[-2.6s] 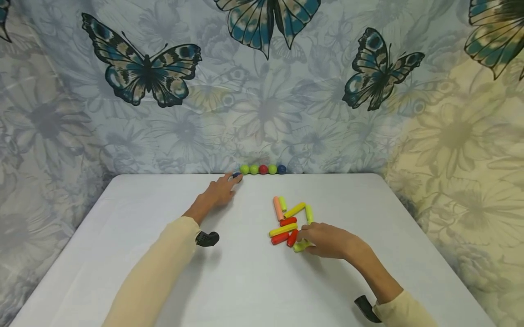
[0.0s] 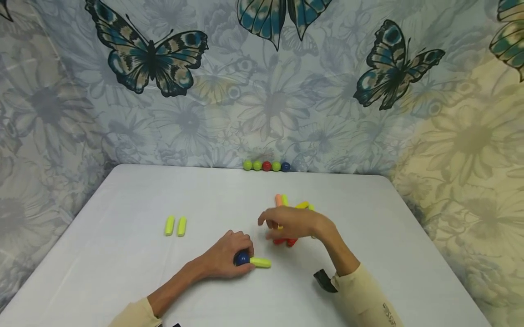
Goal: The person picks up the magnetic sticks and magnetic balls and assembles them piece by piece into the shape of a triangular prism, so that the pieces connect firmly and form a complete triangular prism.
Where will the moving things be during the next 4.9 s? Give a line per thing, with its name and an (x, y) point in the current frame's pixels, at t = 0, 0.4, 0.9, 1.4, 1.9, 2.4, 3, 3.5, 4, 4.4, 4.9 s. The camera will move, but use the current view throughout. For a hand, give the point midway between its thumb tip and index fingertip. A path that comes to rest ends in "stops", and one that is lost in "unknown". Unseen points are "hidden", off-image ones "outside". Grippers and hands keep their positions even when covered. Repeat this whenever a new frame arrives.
blue magnetic ball: (286, 167) (285, 166) (292, 176) (282, 206) (276, 256) (275, 259) (277, 266) stops
short red magnetic stick: (279, 241) (279, 241) (279, 241) (279, 241) hidden hidden (280, 237) (279, 234) (274, 246) (275, 247) (275, 251)
right hand: (271, 232) (291, 163) (297, 179) (283, 211) (282, 267) (281, 269) (294, 239) (285, 239) (279, 245) (279, 244) (289, 198)

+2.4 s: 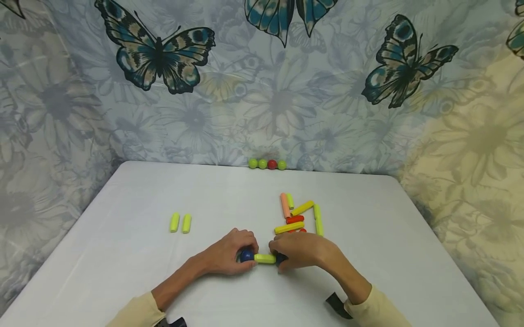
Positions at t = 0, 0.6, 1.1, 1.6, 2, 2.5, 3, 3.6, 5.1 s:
short red magnetic stick: hidden (286, 236) (285, 233) (279, 245) (280, 246) stops
green magnetic ball: (282, 165) (282, 165) (282, 165) (282, 165) (282, 165) (282, 165) (282, 165) (281, 166) (280, 234)
right hand: (286, 268) (300, 238) (290, 238) (285, 244) (284, 243) (295, 197) (289, 166) (292, 168) (282, 239)

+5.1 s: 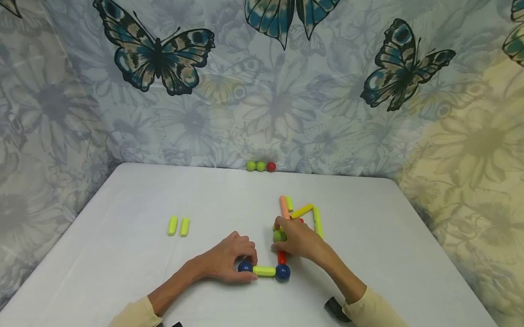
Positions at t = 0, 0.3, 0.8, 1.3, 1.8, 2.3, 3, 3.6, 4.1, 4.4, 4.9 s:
blue magnetic ball: (246, 268) (246, 267) (245, 266) (244, 265) (240, 263) (239, 265) (239, 265) (236, 260) stops
short lime magnetic stick: (264, 271) (264, 271) (264, 271) (264, 271) (258, 264) (257, 265) stops
blue magnetic ball: (282, 272) (282, 272) (282, 272) (281, 267) (275, 264) stops
short red magnetic stick: (282, 256) (282, 256) (282, 256) (280, 249) (274, 244) (273, 244) (273, 244) (262, 243) stops
green magnetic ball: (279, 236) (278, 235) (278, 232) (278, 232) (273, 230) (272, 230) (272, 230) (255, 230) stops
short lime magnetic stick: (184, 227) (184, 227) (184, 227) (184, 227) (184, 227) (207, 235) (240, 247) (247, 242) stops
left hand: (261, 275) (261, 274) (261, 273) (261, 271) (255, 258) (197, 222) (251, 245) (252, 247) (246, 258) (243, 267) (243, 268)
right hand: (281, 241) (281, 240) (282, 236) (289, 265) (282, 270) (281, 269) (280, 268) (273, 268) (275, 265) stops

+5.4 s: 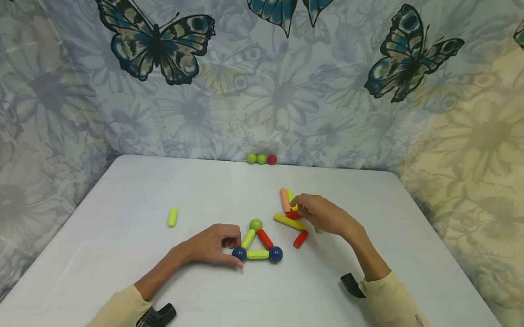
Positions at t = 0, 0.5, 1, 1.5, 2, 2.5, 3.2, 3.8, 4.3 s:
short red magnetic stick: (293, 215) (298, 216) (272, 221) (243, 244) stops
short red magnetic stick: (300, 239) (300, 239) (300, 239) (300, 239) (300, 239) (300, 241) (282, 240) (281, 244) (281, 244)
right hand: (302, 215) (304, 221) (279, 226) (249, 247) (296, 226) (306, 246) (292, 243) (289, 239) (278, 160)

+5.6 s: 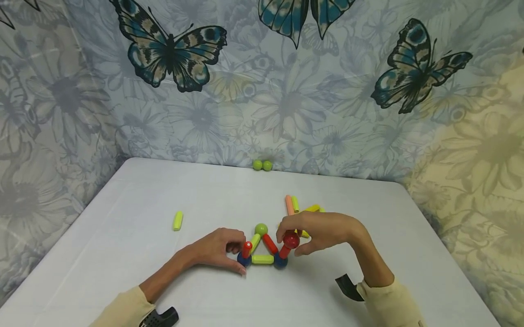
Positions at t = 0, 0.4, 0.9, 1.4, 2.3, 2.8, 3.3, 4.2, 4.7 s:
green magnetic ball: (257, 165) (257, 165) (257, 165) (257, 165) (259, 166) (255, 173) (253, 241) (246, 237) (246, 237)
left hand: (250, 265) (250, 265) (250, 266) (250, 266) (267, 164) (267, 177) (266, 247) (256, 258) (256, 259)
right hand: (295, 250) (298, 257) (292, 264) (292, 264) (292, 265) (292, 268) (292, 266) (291, 264) (315, 218)

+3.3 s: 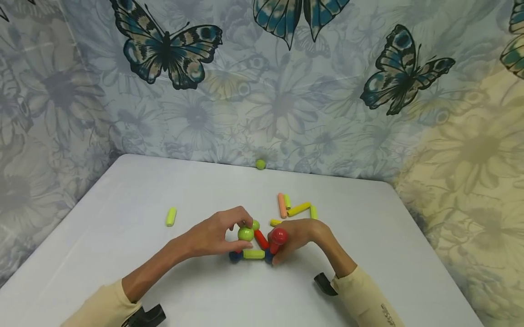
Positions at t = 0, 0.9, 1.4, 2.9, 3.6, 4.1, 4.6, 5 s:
short lime magnetic stick: (254, 254) (254, 254) (254, 254) (254, 254) (254, 254) (254, 254) (255, 247) (254, 240)
blue magnetic ball: (269, 256) (269, 256) (269, 256) (269, 256) (269, 256) (269, 256) (271, 249) (270, 241)
short red magnetic stick: (261, 240) (261, 240) (261, 240) (261, 240) (261, 240) (261, 240) (264, 237) (261, 229)
green magnetic ball: (255, 225) (255, 225) (255, 225) (255, 225) (255, 225) (255, 225) (253, 220) (251, 213)
short red magnetic stick: (238, 244) (238, 244) (238, 244) (238, 244) (238, 244) (238, 244) (239, 240) (239, 232)
short red magnetic stick: (274, 247) (273, 246) (274, 247) (274, 247) (274, 247) (274, 247) (275, 240) (273, 231)
red magnetic ball: (279, 236) (279, 236) (279, 236) (279, 236) (279, 236) (279, 236) (280, 228) (277, 219)
green magnetic ball: (246, 234) (239, 232) (239, 232) (239, 232) (239, 232) (239, 232) (240, 226) (240, 219)
short lime magnetic stick: (314, 213) (314, 213) hidden (303, 202) (258, 233) (259, 233) (260, 227) (259, 219)
long yellow magnetic stick: (277, 223) (277, 223) (277, 223) (277, 223) hidden hidden (289, 226) (294, 222)
left hand: (258, 241) (248, 253) (249, 254) (249, 254) (251, 251) (249, 254) (251, 247) (248, 242)
right hand: (283, 260) (283, 258) (306, 214) (307, 207) (264, 237) (273, 220) (300, 232) (310, 233)

